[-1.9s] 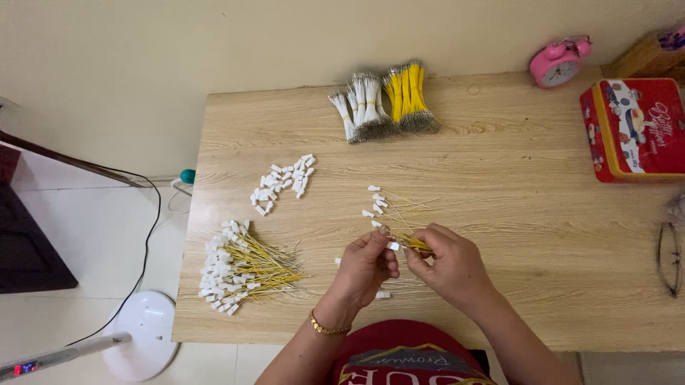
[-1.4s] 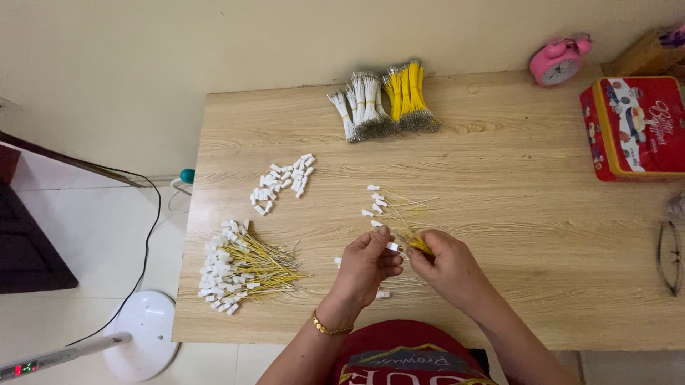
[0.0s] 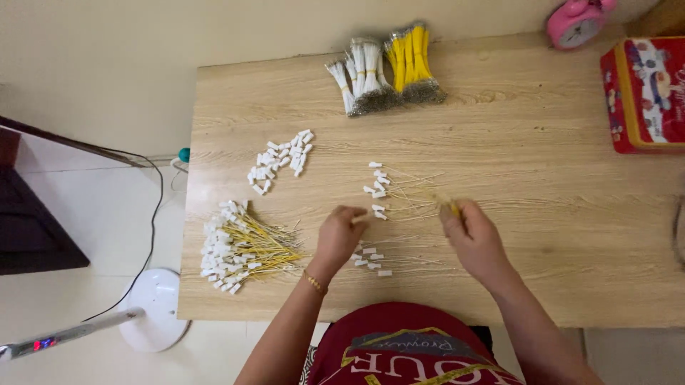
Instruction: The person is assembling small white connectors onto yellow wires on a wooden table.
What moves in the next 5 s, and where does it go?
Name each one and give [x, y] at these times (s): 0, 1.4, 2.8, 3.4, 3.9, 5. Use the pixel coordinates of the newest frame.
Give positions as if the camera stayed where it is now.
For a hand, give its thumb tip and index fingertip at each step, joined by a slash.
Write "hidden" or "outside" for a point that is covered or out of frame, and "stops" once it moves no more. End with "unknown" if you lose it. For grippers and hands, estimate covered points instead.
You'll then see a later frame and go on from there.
bunch of yellow wires: [454, 209] [423, 225] [429, 227] [424, 223] [414, 219] [426, 215]
white connector with wire: hidden [395, 225] [391, 229] [393, 230] [397, 226] [384, 202]
left hand: [367, 225]/[365, 214] [389, 221]/[392, 219] [378, 221]/[390, 219] [383, 223]/[391, 223] [388, 220]/[392, 219] [384, 227]/[381, 214]
right hand: [450, 215]/[450, 220] [409, 235]/[409, 238] [417, 240]/[416, 236] [414, 237]/[416, 241] [408, 231]/[412, 230] [414, 222]/[417, 229]

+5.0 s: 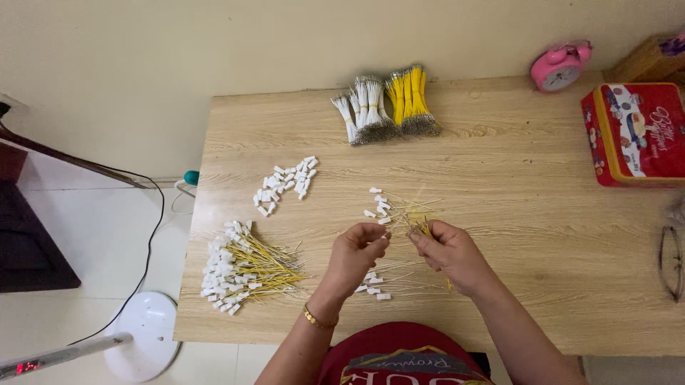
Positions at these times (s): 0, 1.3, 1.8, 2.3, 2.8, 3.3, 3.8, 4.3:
bunch of yellow wires: [426, 231] [435, 232] [435, 233] [431, 230] [428, 218] [453, 218] [440, 226] [441, 225]
white connector with wire: [384, 235] [405, 238] [403, 236] [410, 235] [409, 224] [381, 225] stops
left hand: [386, 242]/[383, 229] [394, 236]/[403, 228] [391, 228]/[399, 228] [400, 228]/[404, 229] [401, 217]/[403, 219] [350, 264]/[352, 250] [347, 278]/[346, 269] [341, 275]/[342, 266]
right hand: [415, 237]/[417, 244] [429, 242]/[427, 237] [424, 245]/[426, 243] [426, 242]/[431, 248] [429, 222]/[427, 232] [448, 222]/[449, 229] [433, 229]/[433, 235] [432, 224]/[433, 236]

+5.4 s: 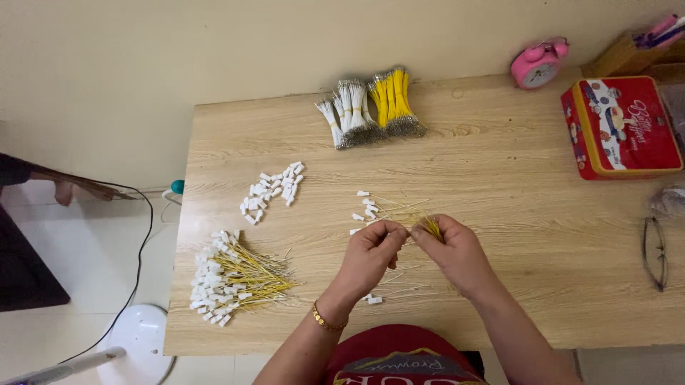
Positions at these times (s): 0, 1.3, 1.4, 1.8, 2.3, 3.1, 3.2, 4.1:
bunch of yellow wires: [432, 228] [428, 232] [428, 234] [420, 233] [449, 219] [417, 241] [420, 239] [432, 232]
white connector with wire: [405, 234] [400, 233] [403, 234] [401, 234] [371, 225] [368, 230] [368, 230] hidden
white connector with wire: hidden hidden hidden hidden hidden [344, 292] [343, 290] [379, 238]
left hand: [400, 234]/[405, 236] [392, 220]/[399, 228] [396, 223]/[401, 230] [395, 223]/[398, 231] [376, 228]/[358, 211] [347, 269]/[345, 257] [353, 289]/[347, 276] [381, 251]/[382, 231]
right hand: [415, 236]/[417, 236] [418, 237]/[415, 245] [417, 240]/[418, 247] [410, 238]/[413, 245] [446, 226]/[439, 226] [414, 247]/[406, 249] [410, 244]/[409, 253] [410, 235]/[408, 237]

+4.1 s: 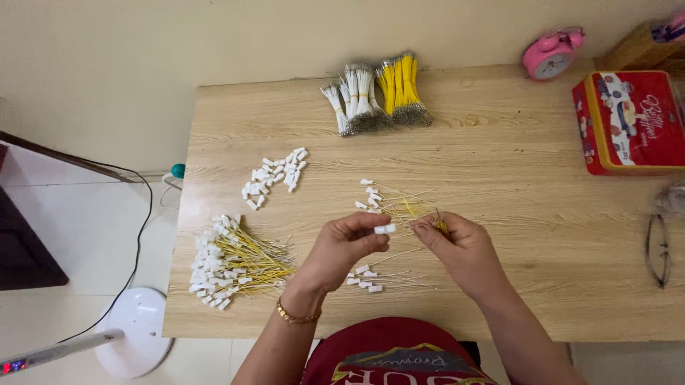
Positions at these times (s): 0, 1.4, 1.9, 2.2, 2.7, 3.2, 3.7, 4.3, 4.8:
bunch of yellow wires: [439, 225] [422, 233] [442, 211] [447, 214] [453, 224] [406, 229] [430, 236] [427, 242] [425, 228]
white connector with wire: [384, 229] [393, 233] [379, 218] [373, 206] hidden hidden hidden hidden hidden
white connector with wire: hidden hidden [362, 272] [362, 272] [362, 272] [362, 272] [362, 272] [363, 247] [384, 234]
left hand: [385, 243]/[386, 222] [389, 236]/[396, 223] [379, 223]/[384, 212] [381, 210]/[377, 189] [367, 203]/[372, 198] [389, 223]/[389, 208] [360, 282]/[362, 267] [366, 256]/[366, 247] [371, 223]/[389, 227]
right hand: [416, 227]/[413, 229] [409, 241]/[415, 246] [436, 218]/[432, 223] [441, 219]/[435, 235] [447, 233]/[443, 243] [401, 234]/[396, 226] [421, 236]/[423, 253] [412, 252]/[421, 258] [410, 237]/[411, 236]

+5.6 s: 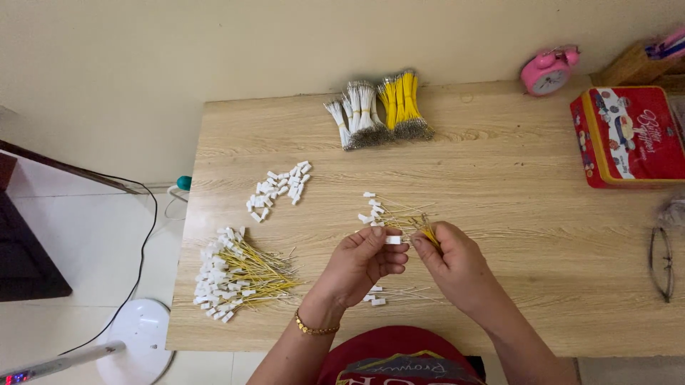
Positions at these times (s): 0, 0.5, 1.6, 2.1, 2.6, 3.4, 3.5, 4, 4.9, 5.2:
bunch of yellow wires: [429, 234] [432, 236] [471, 209] [436, 242] [434, 243] [439, 247] [438, 246] [435, 241] [423, 243] [452, 215]
white connector with wire: [393, 240] [395, 240] [368, 235] hidden hidden hidden hidden hidden hidden hidden
white connector with wire: hidden hidden [371, 290] [374, 291] [380, 283] [393, 240] [395, 241] [399, 241] [400, 241] [383, 228]
left hand: [378, 229]/[398, 234] [379, 228]/[397, 231] [370, 234]/[355, 220] [375, 290]/[372, 286] [381, 284]/[376, 284] [387, 246]/[386, 234] [387, 246]/[388, 234] [392, 246]/[395, 234] [396, 241]/[396, 231] [384, 232]/[382, 222]
right hand: [417, 244]/[419, 249] [420, 239]/[427, 252] [467, 211]/[468, 212] [424, 248]/[425, 250] [420, 247]/[414, 243] [422, 254]/[424, 245] [423, 254]/[423, 243] [420, 250]/[419, 248] [415, 249]/[417, 250] [452, 216]/[448, 223]

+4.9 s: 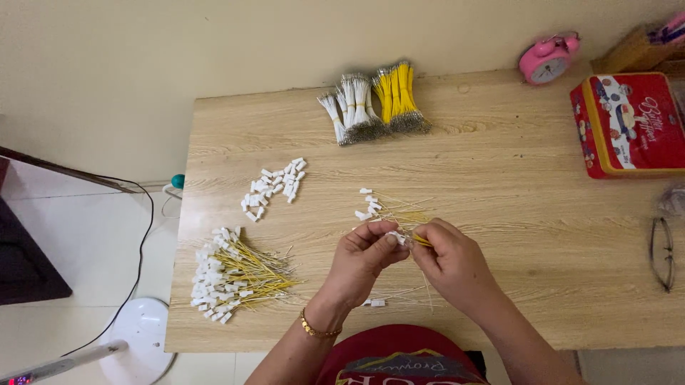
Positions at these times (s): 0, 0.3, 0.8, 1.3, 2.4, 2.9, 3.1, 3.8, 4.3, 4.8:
bunch of yellow wires: [422, 240] [452, 209] [425, 244] [422, 249] [418, 255] [418, 252] [415, 249] [447, 230] [428, 246] [428, 245]
white connector with wire: [398, 237] [382, 223] [375, 228] [375, 228] hidden hidden hidden hidden hidden hidden
white connector with wire: hidden [350, 285] [348, 286] [346, 287] [384, 258] [390, 255] [393, 251] [373, 236] [373, 236] hidden
white connector with wire: hidden [356, 292] [356, 292] [356, 292] [356, 292] [356, 292] [356, 292] [356, 292] [348, 262] [388, 246]
left hand: [394, 238]/[395, 227] [383, 227]/[381, 216] [349, 288]/[354, 273] [348, 294]/[354, 286] [376, 261]/[386, 250] [379, 255]/[390, 249] [384, 251]/[393, 245] [370, 261]/[368, 245] [353, 267]/[357, 258] [378, 247]/[379, 243]
right hand: [414, 246]/[416, 247] [452, 210]/[448, 217] [418, 253]/[419, 248] [408, 257]/[405, 255] [405, 265]/[408, 265] [410, 260]/[410, 261] [412, 258]/[409, 255] [445, 232]/[446, 232] [412, 255]/[412, 253] [412, 253]/[409, 251]

